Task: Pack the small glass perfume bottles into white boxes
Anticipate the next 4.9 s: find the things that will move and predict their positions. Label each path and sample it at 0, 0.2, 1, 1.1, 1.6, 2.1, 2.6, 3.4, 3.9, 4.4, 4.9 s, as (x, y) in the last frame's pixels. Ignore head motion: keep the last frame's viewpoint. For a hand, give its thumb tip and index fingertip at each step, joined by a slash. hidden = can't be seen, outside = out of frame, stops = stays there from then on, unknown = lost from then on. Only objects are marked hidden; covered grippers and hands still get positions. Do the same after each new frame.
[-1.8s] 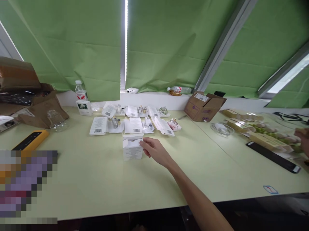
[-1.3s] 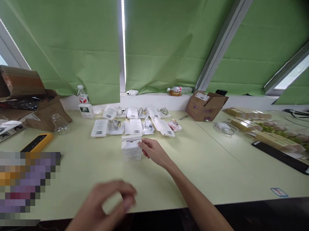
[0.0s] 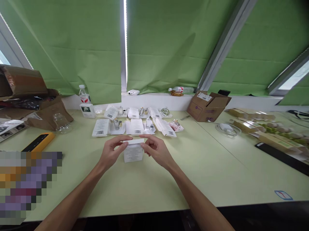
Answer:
left hand: (128, 143)/(132, 140) (129, 144)/(132, 141) (130, 144)/(132, 141) (131, 145)/(132, 141) (129, 142)/(132, 142) (130, 141)/(135, 142) (131, 142)/(135, 143) (130, 142)/(134, 147) (130, 141)/(134, 136) (135, 160)/(138, 139) (135, 166)/(135, 136)
right hand: (142, 143)/(139, 138) (143, 141)/(139, 140) (143, 142)/(139, 139) (143, 142)/(139, 139) (143, 142)/(139, 139) (142, 142)/(139, 143) (142, 143)/(139, 143) (140, 143)/(139, 148) (139, 141)/(137, 146) (138, 143)/(135, 141) (135, 149)/(132, 144)

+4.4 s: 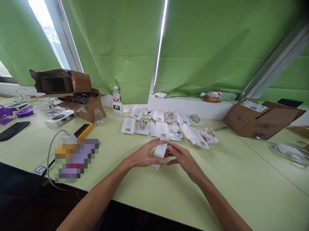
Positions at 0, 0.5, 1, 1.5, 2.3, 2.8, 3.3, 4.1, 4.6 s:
small white perfume box with red picture: (160, 153) (160, 153) (145, 145) (122, 138) (112, 123) (114, 114) (117, 109) stops
left hand: (167, 163)/(170, 142) (165, 169)/(166, 139) (149, 155)/(148, 133) (125, 141)/(121, 128) (120, 125)/(110, 116) (121, 119)/(112, 110) (122, 114)/(113, 106) (117, 114)/(109, 113) (116, 120)/(118, 119)
right hand: (169, 146)/(163, 144) (164, 152)/(159, 147) (163, 155)/(159, 153) (163, 155)/(160, 156) (164, 155)/(161, 155) (162, 155)/(159, 154) (158, 162)/(153, 162) (164, 155)/(161, 160) (169, 153)/(173, 162)

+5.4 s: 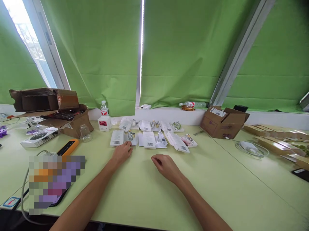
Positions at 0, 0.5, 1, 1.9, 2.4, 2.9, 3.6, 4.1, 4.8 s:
flat white carton with barcode: (117, 138) (117, 138) (114, 144) (116, 153) (117, 159) (126, 167) (131, 170) (132, 173) (132, 173)
plain white cardboard insert: (131, 140) (131, 140) (130, 145) (133, 152) (135, 158) (146, 166) (149, 171) (152, 174) (152, 174)
small round glass perfume bottle: (130, 135) (130, 135) (129, 141) (132, 148) (133, 153) (144, 161) (151, 162) (153, 159) (158, 153)
left hand: (131, 149)/(131, 147) (132, 149)/(131, 152) (133, 152)/(130, 155) unknown
right hand: (154, 159)/(158, 167) (153, 159)/(154, 167) (153, 159)/(154, 167) (154, 159)/(158, 168) (155, 159)/(158, 168) (147, 167)/(149, 152) (148, 166)/(150, 161) (151, 161)/(155, 161) (154, 155)/(158, 149)

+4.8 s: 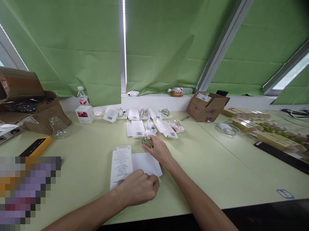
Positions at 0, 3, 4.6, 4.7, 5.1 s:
left hand: (155, 187)/(154, 183) (118, 141)/(118, 144) (117, 142)/(117, 145) (116, 142)/(116, 145) (116, 140)/(113, 146)

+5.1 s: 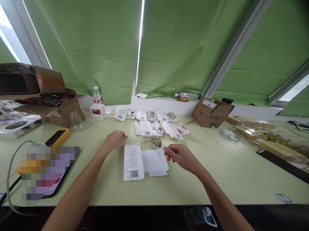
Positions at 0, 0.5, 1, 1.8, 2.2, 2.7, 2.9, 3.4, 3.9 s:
flat white carton with barcode: (133, 162) (134, 161) (140, 163) (138, 154) (136, 150) (134, 147) (131, 144) (133, 138) (137, 138)
plain white cardboard insert: (153, 162) (154, 162) (162, 164) (181, 166) (188, 163) stops
left hand: (127, 136)/(124, 141) (135, 145)/(127, 151) (140, 152)/(139, 145) (132, 142)/(129, 144) (130, 138)/(127, 141) (128, 134)/(126, 137) (125, 127)/(126, 126) (130, 132)/(132, 134) (134, 134)/(135, 134)
right hand: (165, 148)/(168, 159) (163, 157)/(171, 163) (171, 158)/(178, 165) (194, 155)/(197, 163) (181, 152)/(179, 153) (137, 151)/(138, 153) (135, 147)/(135, 151) (137, 141)/(135, 145) (143, 139)/(139, 145)

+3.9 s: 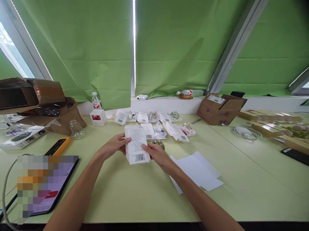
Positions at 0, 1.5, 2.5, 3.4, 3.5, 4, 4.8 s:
left hand: (132, 140)/(134, 139) (132, 143)/(135, 140) (134, 141)/(137, 141) (134, 142)/(138, 144) (134, 142)/(138, 144) (134, 143)/(138, 144) (134, 142)/(139, 142)
right hand: (142, 145)/(139, 152) (142, 147)/(139, 156) (142, 146)/(138, 150) (144, 145)/(140, 144) (144, 145)/(140, 144) (145, 144)/(140, 145) (147, 144)/(140, 146)

